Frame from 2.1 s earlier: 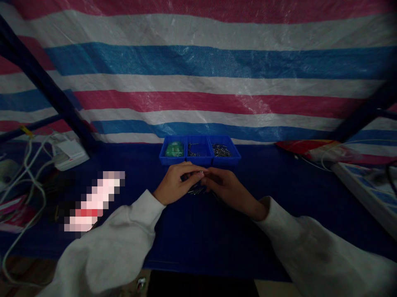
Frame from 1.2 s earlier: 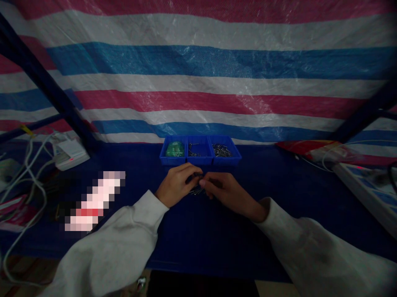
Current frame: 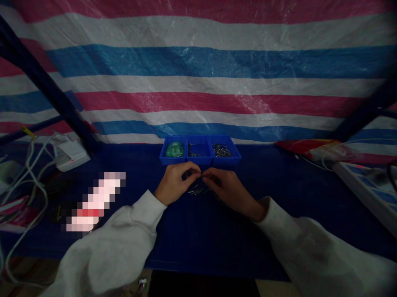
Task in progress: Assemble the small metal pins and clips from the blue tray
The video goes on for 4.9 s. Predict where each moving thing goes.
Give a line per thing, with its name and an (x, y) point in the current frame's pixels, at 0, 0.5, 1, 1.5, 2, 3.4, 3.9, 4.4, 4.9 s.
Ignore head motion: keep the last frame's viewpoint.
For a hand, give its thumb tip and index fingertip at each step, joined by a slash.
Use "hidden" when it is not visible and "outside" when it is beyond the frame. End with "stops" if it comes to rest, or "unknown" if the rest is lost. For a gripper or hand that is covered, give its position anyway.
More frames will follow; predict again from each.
small metal pin: (202, 175) (219, 150) hidden hidden hidden hidden hidden hidden hidden
left hand: (200, 174)/(202, 175) (193, 168)/(198, 164) (193, 171)/(199, 169) (194, 174)/(199, 172) (195, 176)/(200, 173) (202, 177)/(204, 179) (199, 175)/(204, 174) (198, 175)/(201, 174) (202, 176)/(203, 174)
right hand: (204, 178)/(200, 179) (221, 154)/(222, 160) (209, 190)/(207, 187) (208, 189)/(205, 191) (212, 181)/(203, 178) (207, 176)/(208, 178) (204, 179)/(205, 184) (205, 178)/(204, 183) (204, 181)/(201, 181)

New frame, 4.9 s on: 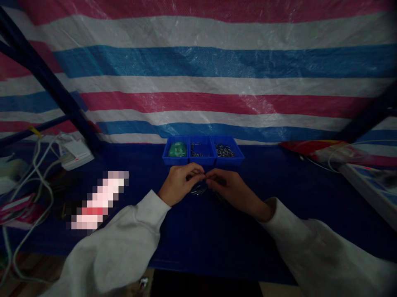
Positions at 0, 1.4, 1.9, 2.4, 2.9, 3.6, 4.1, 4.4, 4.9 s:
left hand: (205, 176)/(206, 174) (203, 181)/(208, 173) (200, 176)/(206, 173) (195, 171)/(201, 168) (197, 174)/(202, 167) (197, 176)/(204, 167) (198, 176)/(205, 171) (200, 178)/(205, 174) (207, 185)/(206, 185)
right hand: (207, 181)/(204, 181) (206, 180)/(206, 179) (210, 179)/(209, 179) (205, 158)/(206, 154) (230, 185)/(223, 180) (235, 190)/(224, 187) (234, 186)/(224, 188) (230, 181)/(222, 181) (213, 181)/(209, 184)

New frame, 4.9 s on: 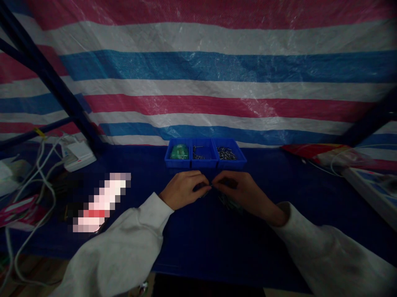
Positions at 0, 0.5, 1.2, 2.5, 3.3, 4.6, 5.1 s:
small metal pin: (210, 185) (210, 184) (210, 185) (211, 183) (211, 181) (208, 173) hidden
left hand: (210, 188)/(209, 187) (209, 186)/(210, 185) (207, 186)/(211, 185) (209, 186)/(212, 183) (209, 183)/(213, 181) (206, 177)/(208, 169) (203, 186)/(203, 183)
right hand: (216, 184)/(212, 187) (213, 186)/(210, 187) (210, 186)/(211, 193) (212, 184)/(215, 190) (212, 184)/(210, 189) (213, 175)/(213, 179) (210, 172)/(206, 171)

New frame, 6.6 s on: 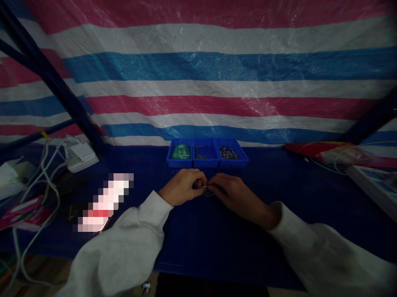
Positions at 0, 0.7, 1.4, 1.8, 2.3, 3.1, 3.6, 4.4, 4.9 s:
small metal pin: (205, 186) (207, 182) (209, 180) (209, 181) (211, 178) (211, 178) (210, 173) (208, 174) (210, 177)
left hand: (205, 189)/(206, 188) (209, 185)/(207, 182) (207, 180)/(211, 180) (206, 183)/(210, 179) (211, 181)/(214, 178) (206, 182)/(213, 177) (207, 177)/(212, 173) (207, 178)/(211, 174) (209, 176)/(210, 176)
right hand: (210, 187)/(209, 191) (212, 182)/(210, 186) (211, 183)/(210, 187) (210, 184)/(211, 190) (211, 183)/(210, 185) (211, 182)/(212, 191) (212, 176)/(211, 183) (212, 180)/(208, 179) (213, 180)/(210, 182)

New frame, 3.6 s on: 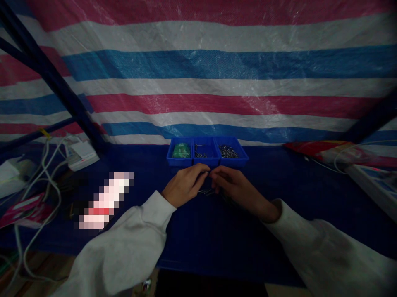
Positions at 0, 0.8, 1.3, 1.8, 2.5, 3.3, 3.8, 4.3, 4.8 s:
small metal pin: hidden hidden hidden hidden hidden (207, 192) (207, 186) (205, 175) (208, 181)
left hand: (206, 176)/(211, 171) (207, 176)/(211, 172) (209, 174)/(210, 174) (209, 175)/(208, 176) (201, 174)/(203, 172) (204, 193)/(202, 191) (204, 187)/(205, 188) (205, 177)/(205, 173) (207, 182)/(204, 181)
right hand: (211, 175)/(210, 181) (211, 178)/(208, 178) (212, 178)/(210, 181) (214, 177)/(211, 180) (213, 158)/(211, 152) (212, 193)/(209, 193) (212, 188)/(209, 188) (213, 179)/(212, 183) (211, 182)/(211, 186)

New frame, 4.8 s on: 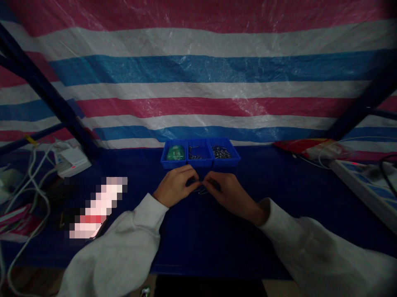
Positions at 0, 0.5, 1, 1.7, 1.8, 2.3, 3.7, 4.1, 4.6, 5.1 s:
small metal pin: (202, 182) (201, 181) (201, 178) (203, 178) (203, 180) (200, 175) (203, 177) (206, 177) (220, 155) hidden
left hand: (201, 183)/(198, 182) (200, 182)/(200, 180) (198, 177)/(203, 174) (202, 178)/(203, 176) (202, 181)/(203, 180) (200, 177)/(204, 171) (203, 177)/(203, 172) (204, 176)/(203, 173) (200, 183)/(201, 180) (196, 193)/(195, 192)
right hand: (205, 183)/(204, 187) (204, 183)/(203, 187) (203, 181)/(203, 187) (205, 182)/(203, 187) (205, 181)/(204, 187) (206, 182)/(200, 178) (204, 183)/(202, 181) (206, 180)/(204, 181) (224, 160)/(221, 155) (206, 191)/(202, 190)

